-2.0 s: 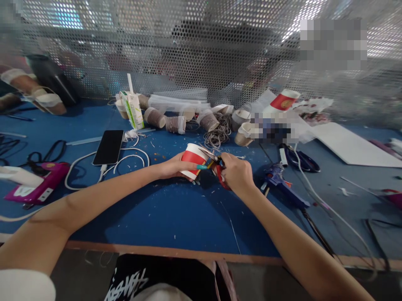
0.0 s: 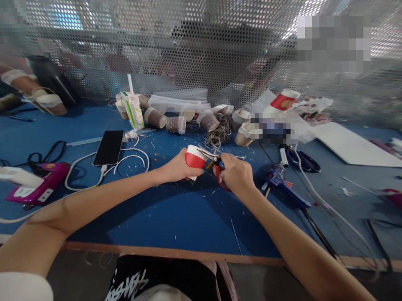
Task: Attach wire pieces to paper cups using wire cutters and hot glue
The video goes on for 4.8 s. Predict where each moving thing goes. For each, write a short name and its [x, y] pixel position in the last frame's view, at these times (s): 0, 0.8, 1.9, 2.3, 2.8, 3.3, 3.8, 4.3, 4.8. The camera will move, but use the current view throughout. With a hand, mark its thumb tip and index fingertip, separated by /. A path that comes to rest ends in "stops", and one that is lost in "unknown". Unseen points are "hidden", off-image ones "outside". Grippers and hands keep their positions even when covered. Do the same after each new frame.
red and white paper cup: [196, 161] [195, 161] [195, 161] [196, 161] [197, 161] [196, 159] [196, 152] [195, 158] [194, 159]
right hand: [221, 162]/[219, 161] [219, 162]/[219, 162] [212, 166]/[216, 160] [218, 163]/[218, 162] [216, 165]/[216, 165] [208, 168]/[214, 163] [222, 162]/[219, 164] [209, 168]/[214, 164] [214, 164]/[217, 165]

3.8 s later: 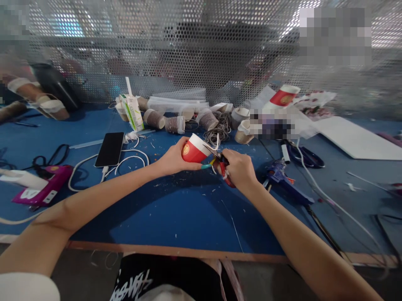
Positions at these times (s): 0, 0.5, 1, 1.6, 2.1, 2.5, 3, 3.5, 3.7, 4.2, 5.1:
left hand: [203, 169]/[195, 146] [198, 174]/[197, 152] [199, 173]/[193, 154] [198, 172]/[191, 155] [199, 174]/[193, 157] [198, 172]/[192, 152] [196, 169]/[189, 149] [199, 167]/[192, 151] [196, 168]/[190, 151] [198, 170]/[191, 153] [202, 170]/[192, 148]
right hand: [221, 160]/[218, 162] [208, 167]/[213, 163] [214, 163]/[216, 163] [217, 162]/[217, 162] [212, 164]/[215, 161] [217, 160]/[217, 161] [213, 164]/[216, 161] [214, 161]/[217, 160] [207, 165]/[215, 161] [218, 161]/[217, 163] [219, 160]/[217, 161]

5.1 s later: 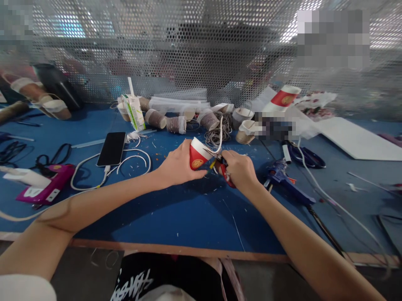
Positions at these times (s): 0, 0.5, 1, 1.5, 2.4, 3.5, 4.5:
white paper cup rim strip: [221, 138] [217, 140] [219, 136] [216, 138] [218, 134] [227, 139] [213, 142]
left hand: [204, 170]/[194, 147] [199, 173]/[194, 154] [196, 168]/[191, 147] [199, 172]/[191, 147] [205, 174]/[196, 151] [199, 175]/[193, 157] [199, 172]/[191, 155]
right hand: [221, 159]/[219, 161] [212, 163]/[216, 160] [210, 164]/[216, 161] [218, 161]/[216, 162] [223, 159]/[218, 161] [215, 166]/[215, 161] [221, 159]/[218, 161]

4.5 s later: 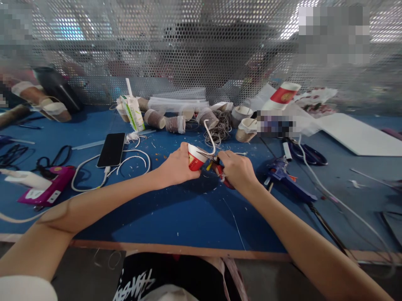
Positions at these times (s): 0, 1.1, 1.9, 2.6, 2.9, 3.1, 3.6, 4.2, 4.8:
red-handled scissors: [217, 163] [215, 166] [225, 160] [217, 157] [215, 159] [215, 160] [215, 162] [222, 159] [216, 160]
white paper cup rim strip: [212, 140] [215, 135] [176, 136] stops
left hand: [198, 171]/[190, 154] [196, 171]/[190, 155] [201, 168]/[192, 149] [201, 169]/[193, 146] [201, 169]/[190, 147] [202, 170]/[190, 147] [203, 173]/[192, 146] [203, 173]/[192, 143] [199, 168]/[190, 141]
right hand: [220, 158]/[218, 160] [216, 161]/[216, 161] [221, 153]/[221, 158] [221, 156]/[220, 150] [221, 159]/[217, 151] [221, 159]/[217, 155] [218, 160]/[217, 158] [222, 157]/[221, 156] [221, 160]/[217, 157]

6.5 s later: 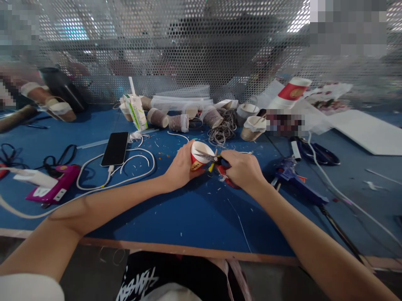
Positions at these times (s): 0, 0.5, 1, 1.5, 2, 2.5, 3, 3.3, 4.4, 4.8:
red and white paper cup: [201, 156] [198, 152] [199, 148] [195, 152] [199, 154] [198, 154] [197, 154] [198, 153] [201, 156] [200, 156]
red-handled scissors: [219, 162] [226, 156] [226, 161] [225, 159] [220, 159] [218, 160] [216, 162] [217, 162] [227, 160] [226, 161]
left hand: [204, 169]/[197, 141] [200, 163]/[194, 141] [200, 160]/[193, 139] [203, 160]/[192, 149] [201, 165]/[194, 143] [201, 164]/[193, 142] [200, 163]/[192, 143] [201, 163]/[192, 143] [208, 168]/[200, 153] [208, 168]/[200, 153]
right hand: [227, 163]/[222, 163] [227, 155]/[225, 156] [216, 157]/[223, 162] [222, 156]/[223, 158] [223, 159]/[220, 156] [221, 161]/[219, 157] [219, 162]/[218, 161] [219, 162]/[219, 163] [227, 158]/[225, 158] [227, 160]/[224, 159]

